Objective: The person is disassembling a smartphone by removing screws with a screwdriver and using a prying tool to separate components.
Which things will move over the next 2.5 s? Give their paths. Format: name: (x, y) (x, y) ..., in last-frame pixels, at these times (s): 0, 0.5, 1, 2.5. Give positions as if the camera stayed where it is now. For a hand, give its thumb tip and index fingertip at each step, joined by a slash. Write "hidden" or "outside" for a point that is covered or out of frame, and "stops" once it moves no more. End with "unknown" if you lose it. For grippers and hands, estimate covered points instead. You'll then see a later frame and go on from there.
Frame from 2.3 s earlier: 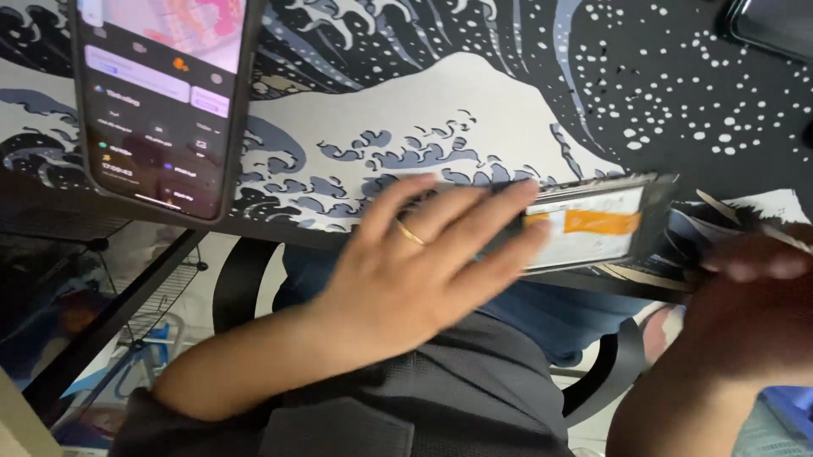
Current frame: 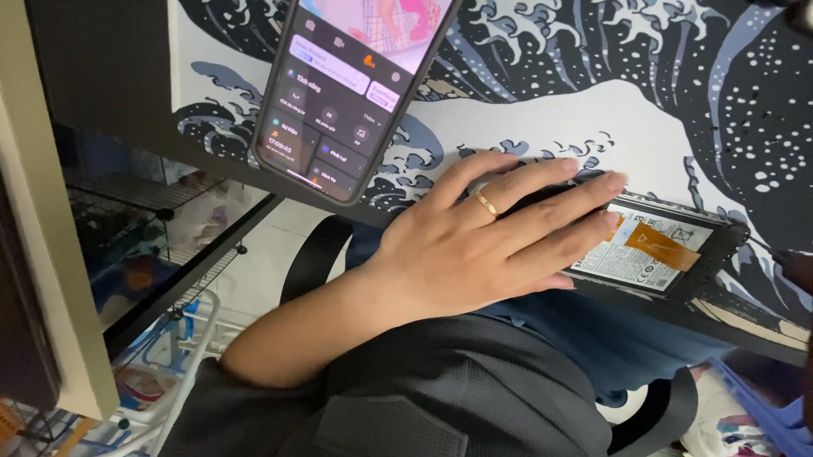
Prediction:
grey precision screwdriver: hidden hidden outside (804, 341)
left hand: (590, 267)/(612, 210) (588, 266)/(613, 212) (596, 298)/(607, 212) (621, 273)/(620, 179)

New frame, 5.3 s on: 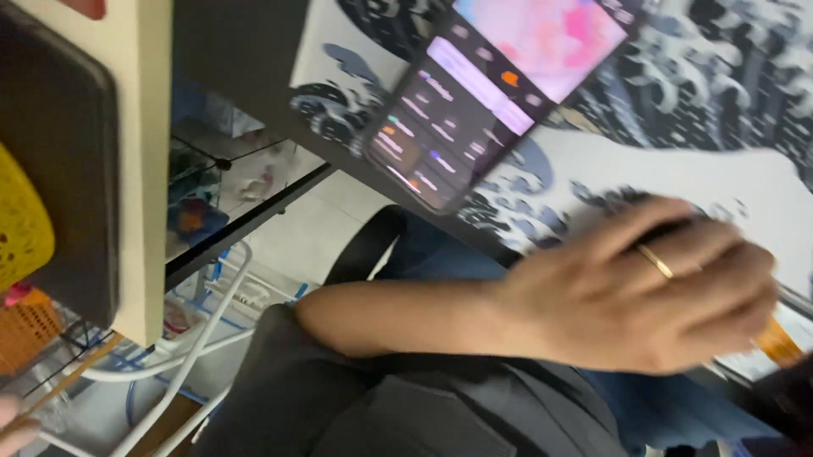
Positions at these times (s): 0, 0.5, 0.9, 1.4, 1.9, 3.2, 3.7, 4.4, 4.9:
opened smartphone with exposed battery: (769, 343) (770, 329) (771, 314) (782, 341) (793, 348) (762, 354) (754, 348) (765, 344) (748, 341)
grey precision screwdriver: hidden hidden hidden outside outside hidden outside outside (791, 452)
left hand: (768, 290)/(766, 281) (732, 299)/(728, 267) (746, 294)/(746, 279) (785, 332)/outside (790, 326)/outside (760, 318)/(761, 304) (749, 312)/(755, 302) (752, 326)/(778, 314) (734, 317)/(761, 307)

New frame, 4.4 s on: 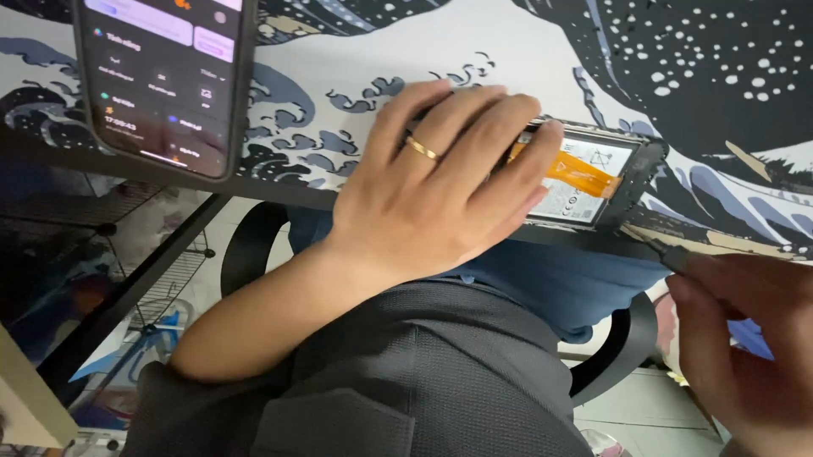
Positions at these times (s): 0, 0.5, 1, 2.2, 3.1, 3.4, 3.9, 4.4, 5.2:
opened smartphone with exposed battery: (554, 168) (545, 172) (539, 174) (529, 179) (543, 175) stops
grey precision screwdriver: (680, 261) (645, 262) (615, 259) (625, 255) (623, 268) (658, 265) (640, 259) (624, 256) (618, 253)
left hand: (543, 156)/(547, 132) (532, 156)/(535, 133) (525, 141)/(530, 133) (511, 134)/(511, 129) (520, 156)/(532, 135) stops
right hand: (687, 278)/(672, 342) (652, 278)/(661, 266) (620, 291)/(613, 279) (653, 298)/(625, 255) (610, 285)/(625, 260) (661, 296)/(672, 259) (644, 285)/(649, 257) (626, 285)/(630, 257) (634, 275)/(620, 257)

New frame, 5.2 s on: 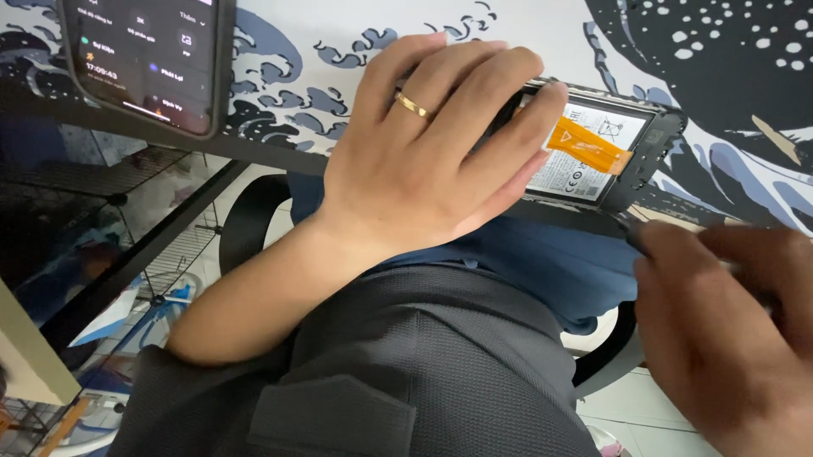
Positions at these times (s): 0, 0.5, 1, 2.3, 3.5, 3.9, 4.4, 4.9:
opened smartphone with exposed battery: (556, 140) (559, 142) (566, 129) hidden (549, 111) (554, 116) stops
grey precision screwdriver: (638, 236) (631, 235) hidden hidden hidden (774, 241) (716, 246) (708, 247)
left hand: (536, 120)/(548, 94) (535, 117)/(552, 92) (547, 183)/(605, 100) unknown
right hand: (654, 260)/(640, 240) (648, 284)/(628, 250) unknown

